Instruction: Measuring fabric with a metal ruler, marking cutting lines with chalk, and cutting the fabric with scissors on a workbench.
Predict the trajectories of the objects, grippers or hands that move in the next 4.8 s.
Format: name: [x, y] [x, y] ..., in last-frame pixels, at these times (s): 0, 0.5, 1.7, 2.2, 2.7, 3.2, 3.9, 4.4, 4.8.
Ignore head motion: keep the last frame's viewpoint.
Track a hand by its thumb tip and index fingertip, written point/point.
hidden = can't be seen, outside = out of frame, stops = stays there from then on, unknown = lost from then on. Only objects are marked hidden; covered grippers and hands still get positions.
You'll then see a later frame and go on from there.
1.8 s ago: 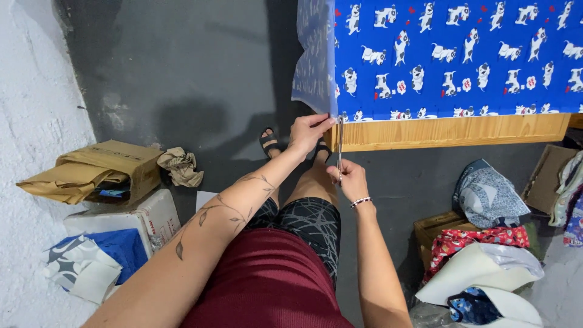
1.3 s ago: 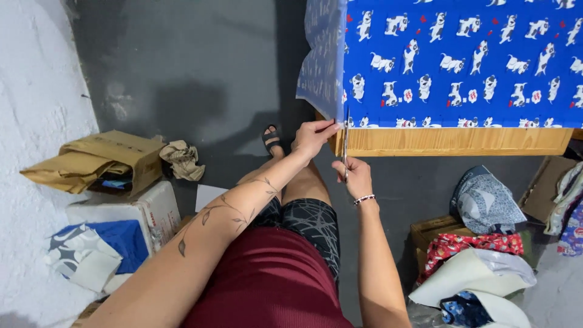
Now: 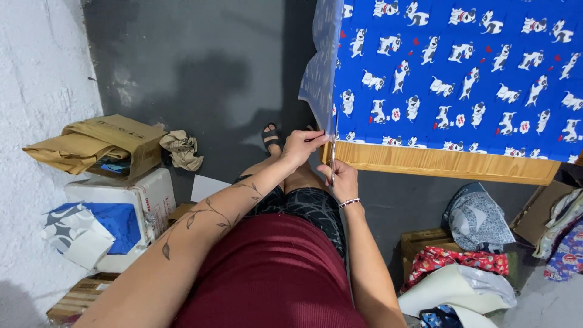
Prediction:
metal scissors: [332, 151] [334, 141] [336, 136] [339, 123] [340, 111] [341, 109] [342, 99] [344, 93] [346, 82]
blue dog-print fabric: [442, 75] [439, 70] [459, 56] [457, 58] [456, 57] [454, 57] [455, 50] [456, 45] [457, 42]
left hand: [329, 139]/[324, 131] [327, 138]/[323, 130] [330, 135]/[325, 129] [326, 95]/[324, 90] [344, 79]/[337, 83] stops
right hand: [315, 164]/[327, 180] [316, 155]/[328, 172] [318, 146]/[327, 162] [319, 137]/[331, 157] [321, 123]/[330, 147] [321, 124]/[333, 146] [322, 113]/[334, 136] [323, 112]/[337, 132] [325, 98]/[337, 122]

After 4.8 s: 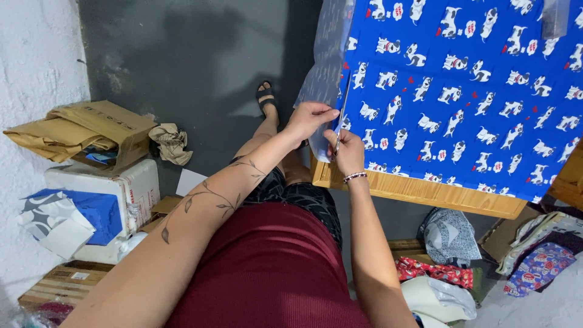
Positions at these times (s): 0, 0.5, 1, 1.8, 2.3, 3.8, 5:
metal scissors: [343, 115] [343, 109] [344, 104] [346, 90] [348, 83] [357, 53] [361, 30]
blue dog-print fabric: [446, 89] [445, 88] [444, 86] [445, 78] [451, 71] [461, 61] [460, 57]
right hand: [321, 128]/[330, 150] [324, 120]/[333, 142] [323, 118]/[334, 140] [328, 101]/[334, 123] [328, 95]/[337, 120] [337, 68]/[346, 95] [346, 41]/[345, 76]

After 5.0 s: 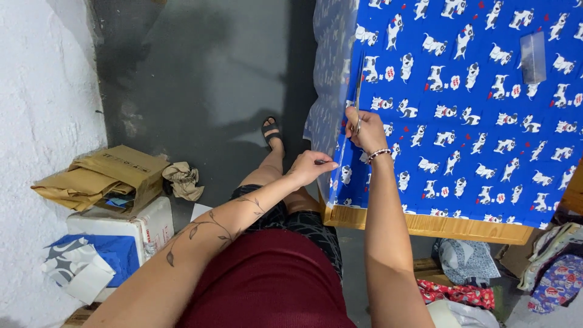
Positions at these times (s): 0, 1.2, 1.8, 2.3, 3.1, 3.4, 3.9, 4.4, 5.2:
metal scissors: [358, 95] [362, 80] [364, 67] [366, 54] [369, 47] [371, 37] [373, 32] [376, 23] [381, 7]
blue dog-print fabric: [451, 109] [454, 98] [458, 80] [475, 54] [489, 28] [487, 23] [485, 28] stops
left hand: [337, 165]/[334, 162] [341, 165]/[338, 162] [345, 167]/[338, 165] [343, 166]/[336, 162] [374, 14]/[363, 23] [372, 18]/[362, 30] [374, 18]/[360, 29] [376, 19]/[361, 27] [376, 15]/[362, 23]
right hand: [345, 105]/[347, 132] [342, 92]/[355, 119] [346, 82]/[356, 109] [350, 66]/[356, 95] [349, 65]/[361, 88] [352, 53]/[361, 78] [353, 49]/[363, 76] [355, 37]/[366, 67] [359, 19]/[370, 53]

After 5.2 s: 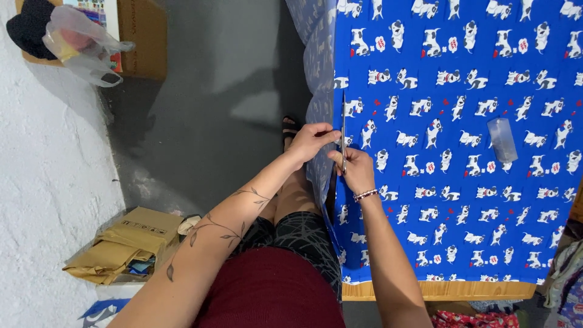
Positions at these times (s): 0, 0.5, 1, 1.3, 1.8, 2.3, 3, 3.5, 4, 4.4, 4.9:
metal scissors: [343, 136] [343, 127] [343, 118] [344, 119] [343, 109] [345, 96] [344, 80] [344, 73] [343, 68] [343, 57] [345, 46]
blue dog-print fabric: [442, 141] [441, 140] [443, 140] [444, 141] [443, 142] [444, 140] [442, 138] [443, 134] [444, 130] [446, 126] [445, 125]
right hand: [325, 149]/[340, 172] [325, 139]/[340, 163] [327, 129]/[339, 154] [327, 130]/[340, 154] [326, 120]/[337, 145] [328, 108]/[339, 135] [326, 93]/[339, 120] [325, 86]/[339, 111] [322, 82]/[338, 107] [323, 69]/[337, 97] [326, 55]/[341, 90]

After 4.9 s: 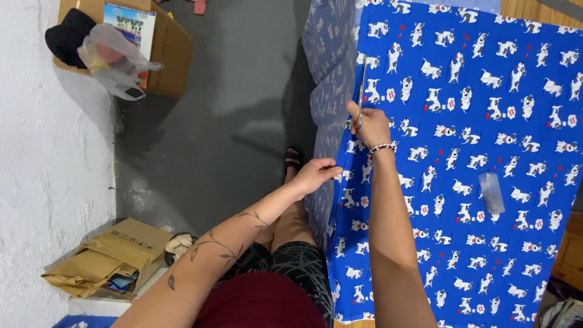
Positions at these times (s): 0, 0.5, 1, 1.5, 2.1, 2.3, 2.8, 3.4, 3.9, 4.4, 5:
metal scissors: [362, 95] [361, 92] [363, 88] [365, 81] [364, 78] [365, 67] [365, 68] [367, 59] [367, 56] [369, 40] [370, 37]
blue dog-print fabric: [445, 173] [445, 170] [447, 167] [460, 148] [469, 134] [468, 124] [468, 127] [466, 119] [467, 116] [474, 97] [471, 106]
left hand: [342, 169]/[336, 166] [343, 168]/[336, 164] [341, 170]/[335, 170] [347, 173]/[340, 174] [365, 68]/[358, 76] [358, 70]/[354, 79] [354, 79]/[347, 91] [355, 78]/[351, 90] [356, 76]/[351, 89] [363, 51]/[361, 67] [359, 26]/[359, 43]
right hand: [344, 100]/[353, 131] [344, 99]/[353, 128] [344, 95]/[355, 122] [347, 92]/[359, 115] [350, 86]/[358, 110] [349, 78]/[359, 101] [348, 80]/[361, 101] [348, 71]/[359, 92] [348, 69]/[359, 90] [352, 56]/[361, 75] [352, 51]/[362, 73]

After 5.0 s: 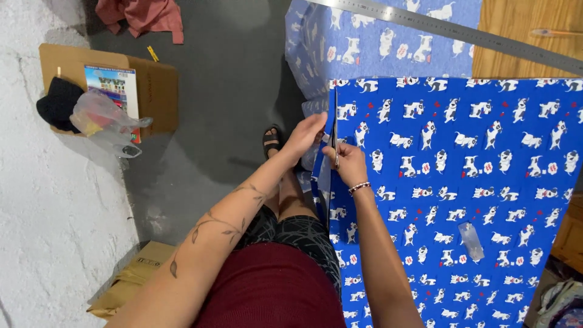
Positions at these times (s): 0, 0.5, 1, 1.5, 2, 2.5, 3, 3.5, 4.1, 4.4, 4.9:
metal scissors: [335, 131] [336, 130] [336, 130] [334, 129] [333, 113] [334, 112] [332, 103] [332, 104] [334, 98] [334, 99] [347, 138]
blue dog-print fabric: [435, 197] [434, 199] [434, 198] [427, 190] [406, 164] [398, 155] [395, 153] [397, 155] [397, 153] [397, 153] [404, 156]
left hand: [324, 117]/[329, 123] [331, 111]/[333, 117] [331, 110]/[332, 117] [330, 87]/[333, 97] [327, 86]/[332, 93] [325, 84]/[333, 93] [326, 85]/[332, 93] [325, 85]/[331, 93] [325, 84]/[331, 93] [325, 83]/[331, 91] [305, 90]/[313, 97]
right hand: [319, 147]/[332, 164] [318, 143]/[333, 163] [317, 144]/[333, 163] [317, 143]/[331, 161] [317, 132]/[330, 151] [318, 132]/[330, 149] [317, 120]/[329, 141] [318, 121]/[330, 141] [321, 117]/[330, 136] [321, 116]/[331, 137] [338, 157]/[337, 170]

